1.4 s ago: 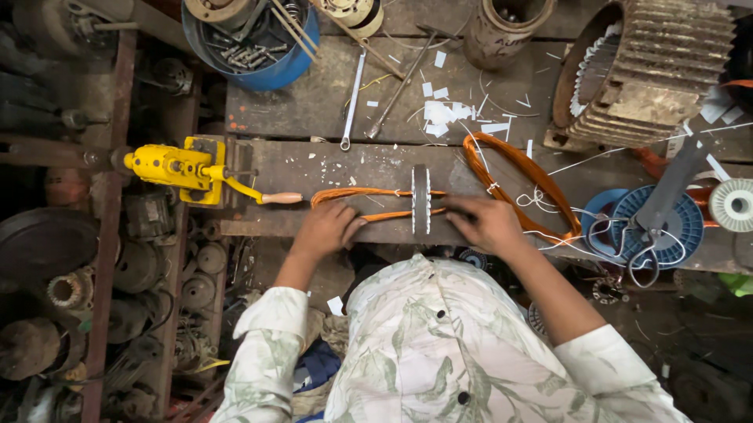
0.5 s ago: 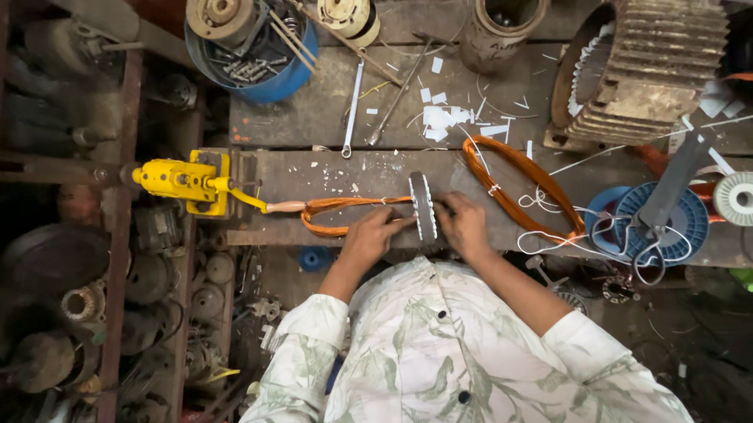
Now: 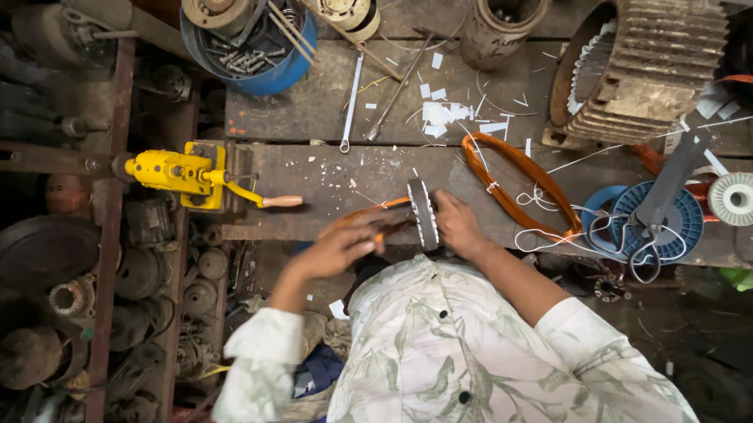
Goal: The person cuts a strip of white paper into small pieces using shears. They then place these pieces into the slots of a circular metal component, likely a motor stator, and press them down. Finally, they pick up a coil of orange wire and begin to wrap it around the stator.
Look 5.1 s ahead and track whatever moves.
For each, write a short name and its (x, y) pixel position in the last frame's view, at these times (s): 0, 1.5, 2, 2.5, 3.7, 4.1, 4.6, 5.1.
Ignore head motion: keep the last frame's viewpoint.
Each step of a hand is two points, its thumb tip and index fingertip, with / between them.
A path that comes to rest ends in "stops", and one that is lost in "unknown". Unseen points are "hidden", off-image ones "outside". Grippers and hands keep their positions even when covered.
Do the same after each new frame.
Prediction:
small grey stator ring with white slot liners: (422, 214) (414, 207) (419, 200) (420, 199) (431, 209) (418, 206) (425, 211) (418, 196)
small orange wire coil: (376, 220) (417, 225) (419, 222) (432, 217) (442, 201) (403, 198) stops
left hand: (370, 248)/(376, 248) (403, 210)/(407, 193) (405, 202)/(403, 188) (404, 201)/(407, 188) (416, 199)/(435, 169) (405, 216)/(402, 199) (418, 220)/(422, 198) (404, 216)/(412, 205)
right hand: (431, 224)/(422, 219) (431, 204)/(423, 187) (436, 198)/(438, 186) (438, 197)/(437, 186) (454, 227)/(447, 210) (442, 227)/(435, 210) (435, 221)/(433, 206) (439, 213)/(435, 204)

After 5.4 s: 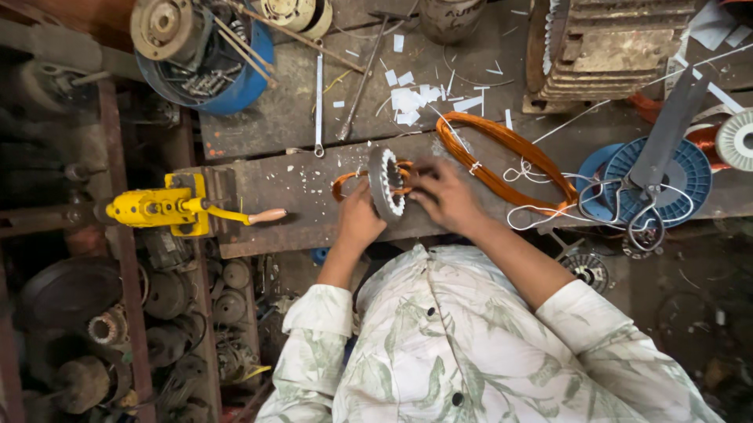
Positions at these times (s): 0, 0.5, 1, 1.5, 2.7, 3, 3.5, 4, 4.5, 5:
small orange wire coil: (372, 181) (372, 181) (367, 186) (371, 183) (367, 191) (367, 184) (370, 174) (400, 173) (397, 170) (396, 179)
left hand: (383, 208)/(385, 186) (381, 206)/(388, 189) (383, 212)/(378, 193) (380, 207)/(380, 198) (323, 181)/(339, 162) (354, 193)/(310, 159) (382, 181)/(331, 129) (379, 167)/(375, 153) (380, 174)/(379, 166) (375, 175)/(375, 162)
right hand: (413, 199)/(411, 187) (409, 199)/(412, 188) (410, 206)/(409, 195) (414, 207)/(411, 190) (421, 202)/(404, 196) (415, 198)/(403, 191) (390, 172)/(393, 186) (410, 170)/(410, 179) (406, 174)/(408, 160) (402, 176)/(409, 163)

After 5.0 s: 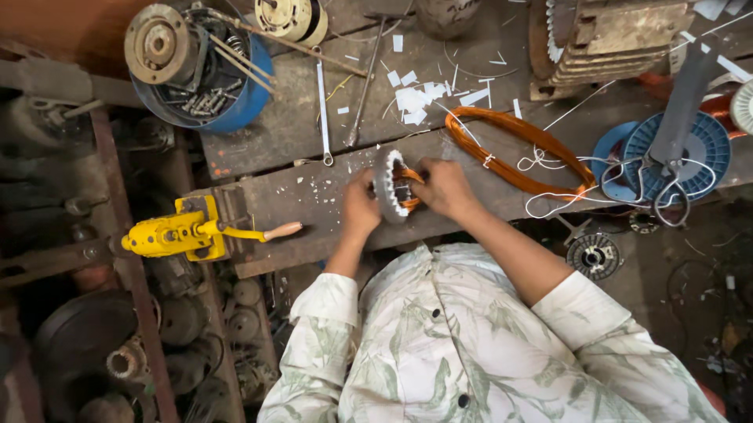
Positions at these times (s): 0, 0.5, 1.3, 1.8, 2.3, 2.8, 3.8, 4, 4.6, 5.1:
small grey stator ring with white slot liners: (392, 184) (401, 191) (407, 191) (402, 192) (398, 192) (398, 186) (397, 191) (397, 193) (399, 195) (400, 199)
small orange wire coil: (406, 190) (413, 195) (413, 194) (417, 205) (415, 207) (413, 201) (411, 207) (410, 207) (411, 203) (414, 202)
left hand: (385, 188)/(384, 175) (391, 199)/(386, 189) (393, 191)/(386, 178) (387, 196)/(387, 179) (387, 197)/(392, 180) (388, 193)/(388, 178) (387, 197)/(384, 183) (388, 202)/(382, 193) (398, 189)/(393, 170) (389, 195)/(392, 160)
right hand: (412, 187)/(418, 174) (416, 190)/(412, 168) (422, 181)/(417, 166) (420, 190)/(418, 180) (418, 192)/(418, 181) (418, 185)/(411, 164) (416, 194)/(415, 178) (414, 191)/(416, 179) (419, 188)/(422, 182) (421, 194)/(427, 188)

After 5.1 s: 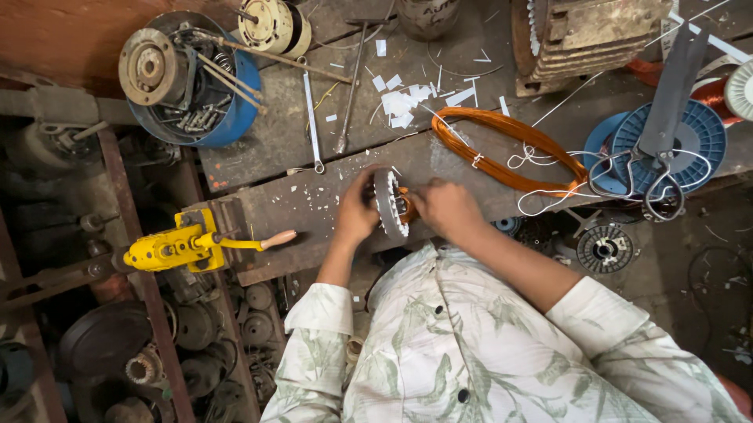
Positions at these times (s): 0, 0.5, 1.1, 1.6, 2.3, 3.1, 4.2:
small grey stator ring with white slot liners: (391, 203) (393, 204) (390, 203) (391, 210) (391, 210) (399, 217) (393, 205)
small white paper piece: hidden hidden hidden hidden (398, 145) (411, 182) hidden
left hand: (379, 200)/(381, 165) (383, 205)/(374, 170) (385, 203)/(377, 169) (368, 203)/(354, 168) (392, 184)/(378, 155) (400, 190)/(392, 174) (385, 182)/(382, 160)
right hand: (410, 197)/(416, 191) (409, 188)/(414, 185) (403, 190)/(411, 182) (399, 115)/(396, 102) (404, 145)/(404, 138) (423, 185)/(425, 177) (410, 202)/(411, 192)

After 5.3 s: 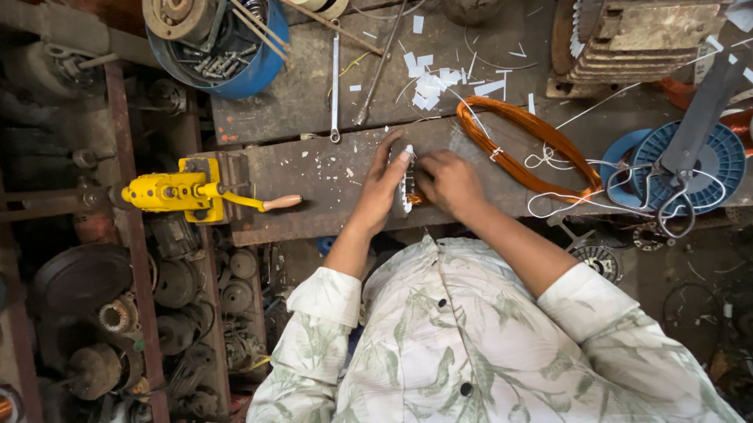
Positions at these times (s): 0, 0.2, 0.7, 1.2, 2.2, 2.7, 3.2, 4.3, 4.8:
small orange wire coil: (414, 192) (417, 189) (415, 194) (411, 193) (418, 196) (418, 181) (417, 177) (416, 175) (411, 174)
left hand: (406, 158)/(403, 132) (407, 163)/(405, 134) (389, 168)/(401, 147) (395, 176)/(392, 145) (399, 179)/(402, 148) (390, 171)/(386, 148) (387, 199)/(396, 182) (386, 194)/(394, 175) (392, 194)/(395, 180)
right hand: (419, 177)/(421, 166) (418, 173)/(426, 162) (419, 178)/(419, 168) (417, 176)/(422, 172) (420, 180)/(422, 171) (418, 170)/(419, 155) (426, 204)/(422, 185) (419, 191)/(422, 179) (422, 193)/(422, 181)

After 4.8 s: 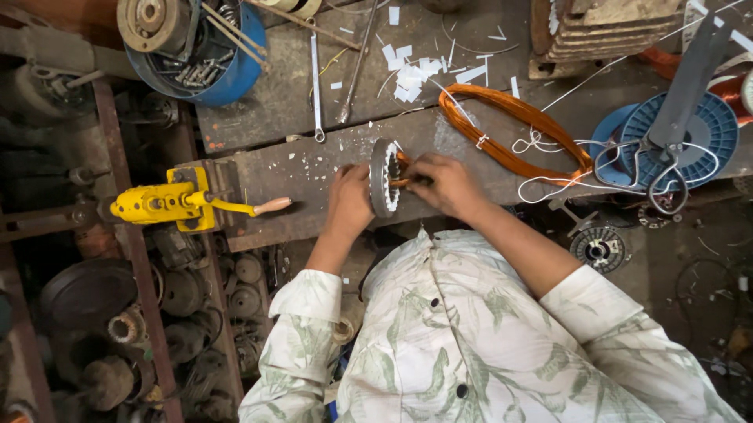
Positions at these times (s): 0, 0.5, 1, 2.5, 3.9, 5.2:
small orange wire coil: (399, 170) (391, 169) (393, 173) (390, 172) (390, 171) (383, 171)
left hand: (381, 192)/(383, 178) (371, 190)/(377, 175) (378, 196)/(378, 178) (372, 198)/(376, 172) (371, 199)/(375, 173) (365, 194)/(372, 179)
right hand: (410, 189)/(409, 176) (397, 189)/(401, 170) (400, 195)/(393, 168) (404, 195)/(398, 184) (401, 197)/(394, 167) (402, 194)/(400, 183)

